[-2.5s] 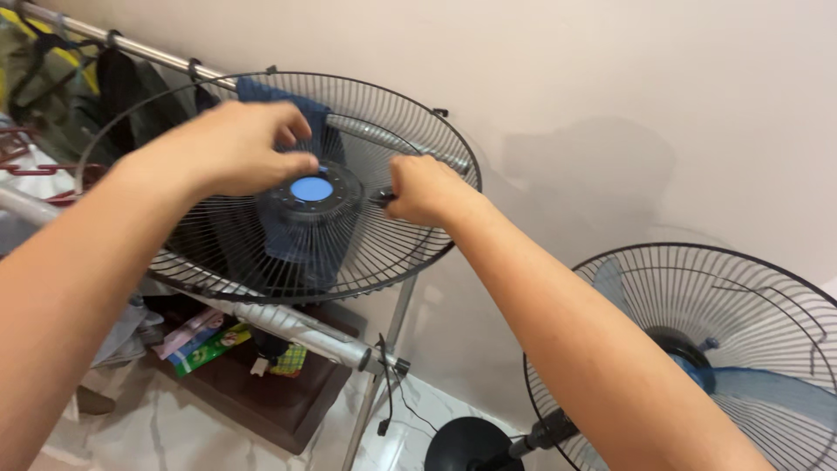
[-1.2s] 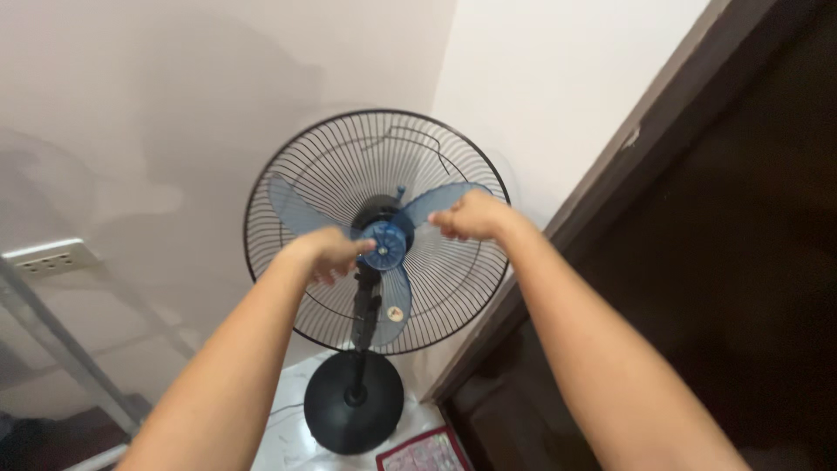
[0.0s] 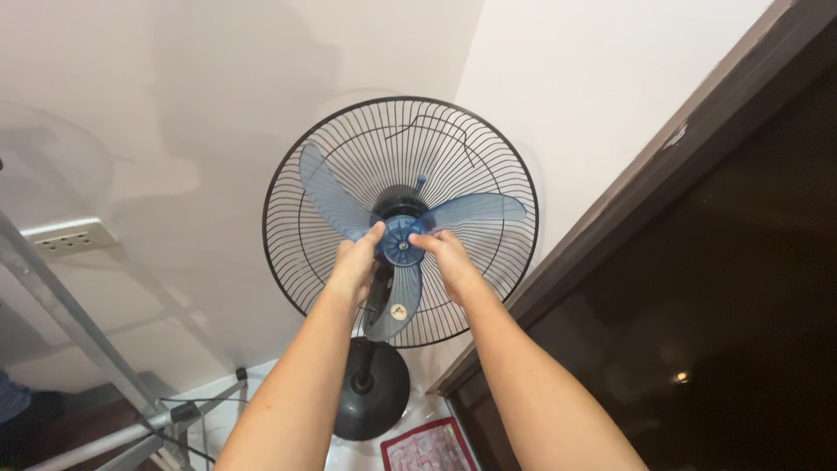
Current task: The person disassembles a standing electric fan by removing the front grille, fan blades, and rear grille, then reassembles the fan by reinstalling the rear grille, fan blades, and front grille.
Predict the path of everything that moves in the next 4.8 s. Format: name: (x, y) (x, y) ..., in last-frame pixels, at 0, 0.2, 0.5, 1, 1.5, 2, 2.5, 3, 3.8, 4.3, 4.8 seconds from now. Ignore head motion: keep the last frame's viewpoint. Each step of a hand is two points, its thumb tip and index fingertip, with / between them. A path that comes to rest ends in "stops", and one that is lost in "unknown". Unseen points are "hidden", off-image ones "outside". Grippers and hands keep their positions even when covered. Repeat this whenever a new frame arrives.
translucent blue three-blade fan propeller: (403, 242) (404, 244) (404, 246) (422, 213) (424, 170) (421, 148) (415, 141) outside hidden outside outside
left hand: (380, 225)/(382, 228) (380, 226)/(381, 229) (381, 224)/(384, 231) (394, 197)/(399, 200) (386, 151)/(399, 168) (364, 103)/(404, 118) (363, 103)/(403, 114) outside outside outside outside
right hand: (413, 238)/(417, 237) (414, 242)/(419, 236) (414, 241)/(417, 235) (427, 196)/(419, 204) (427, 167)/(433, 152) (416, 197)/(410, 147) (425, 194)/(412, 145) (405, 87)/outside outside outside outside

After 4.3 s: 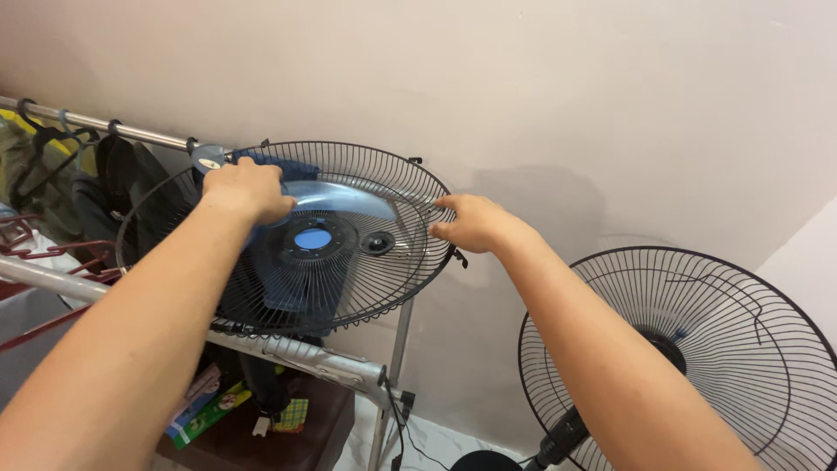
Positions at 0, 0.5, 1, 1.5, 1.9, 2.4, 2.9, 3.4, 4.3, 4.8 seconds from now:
translucent blue three-blade fan propeller: (255, 199) (280, 203) (280, 203) (308, 201) (308, 201) hidden hidden hidden hidden hidden
left hand: (292, 203)/(272, 180) (312, 211)/(293, 185) (312, 201)/(283, 172) (562, 149)/(549, 140) (619, 293)/(615, 274) (562, 314)/(542, 284) (549, 296)/(539, 294) stops
right hand: (433, 232)/(440, 202) (428, 241)/(435, 212) (428, 237)/(435, 208) (529, 252)/(533, 240) (703, 371)/(705, 352) (645, 384)/(668, 355) (630, 361)/(663, 357) (633, 364)/(661, 353) (640, 353)/(672, 358) (637, 358)/(678, 375)

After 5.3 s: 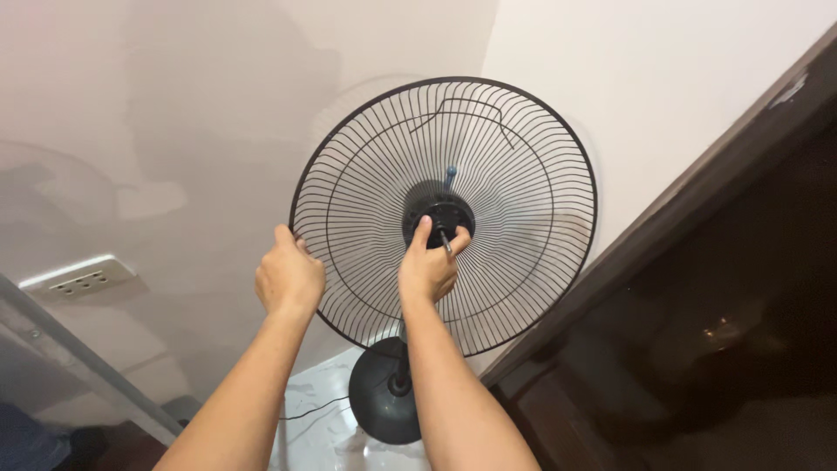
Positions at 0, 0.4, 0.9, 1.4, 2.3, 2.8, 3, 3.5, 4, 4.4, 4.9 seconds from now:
left hand: (303, 245)/(292, 246) (301, 247)/(289, 248) (332, 249)/(304, 220) (455, 241)/(426, 221) (458, 237)/(428, 230) (455, 244)/(428, 227) (456, 233)/(427, 226) (454, 227)/(423, 222) (452, 224)/(422, 228) (430, 214)/(423, 243) (458, 246)/(426, 222)
right hand: (426, 222)/(458, 231) (424, 219)/(454, 226) (423, 248)/(461, 228) (548, 180)/(588, 155) (579, 183)/(573, 205) stops

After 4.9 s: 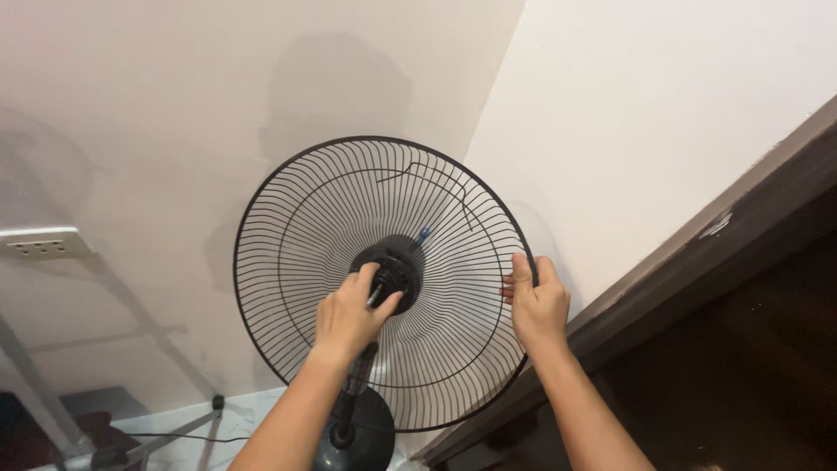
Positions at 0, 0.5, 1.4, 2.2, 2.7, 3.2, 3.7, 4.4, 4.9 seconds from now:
left hand: (398, 295)/(373, 265) (390, 273)/(372, 300) (394, 299)/(369, 269) (396, 308)/(370, 300) (393, 310)/(370, 304) (392, 306)/(364, 295) (401, 296)/(371, 302) (401, 306)/(373, 268) (401, 306)/(373, 271)
right hand: (517, 254)/(515, 273) (520, 255)/(516, 273) (523, 247)/(520, 267) (523, 246)/(519, 251) stops

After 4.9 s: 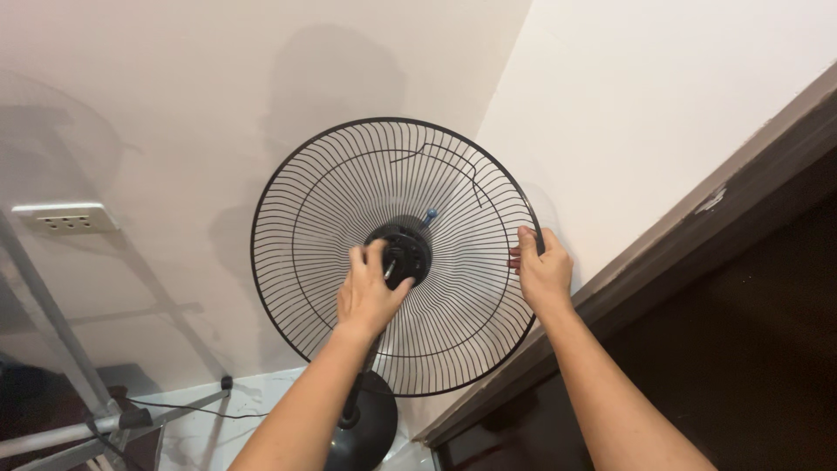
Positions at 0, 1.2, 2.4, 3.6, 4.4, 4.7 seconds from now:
left hand: (408, 281)/(382, 248) (404, 276)/(390, 242) (404, 282)/(380, 249) (403, 280)/(395, 246) (405, 276)/(388, 246) (414, 269)/(372, 263)

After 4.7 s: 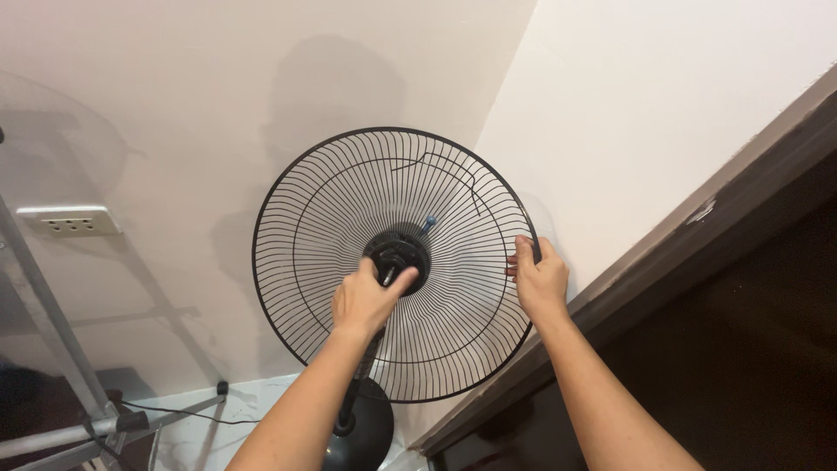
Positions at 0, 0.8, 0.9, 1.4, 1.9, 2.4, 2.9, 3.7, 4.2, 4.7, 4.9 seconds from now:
black ring-shaped grille lock nut: (391, 271) (392, 271) (393, 271) (390, 271) (390, 273) (389, 271) (390, 272) (389, 275) (385, 280) (382, 280) (376, 282)
left hand: (412, 276)/(371, 270) (415, 273)/(375, 274) (412, 279)/(371, 258) (411, 279)/(376, 263) (392, 295)/(391, 247) (407, 279)/(373, 264) (406, 258)/(381, 286) (406, 286)/(376, 264) (400, 294)/(373, 269) (392, 297)/(372, 263) (389, 301)/(367, 262)
right hand: (519, 237)/(515, 244) (521, 239)/(515, 245) (520, 239)/(515, 245) (518, 239)/(514, 244) (519, 238)/(515, 245) (519, 238)/(514, 244) (520, 237)/(515, 243) (520, 238)/(514, 244) (521, 239)/(516, 245) (514, 259)/(535, 247) (505, 260)/(536, 233)

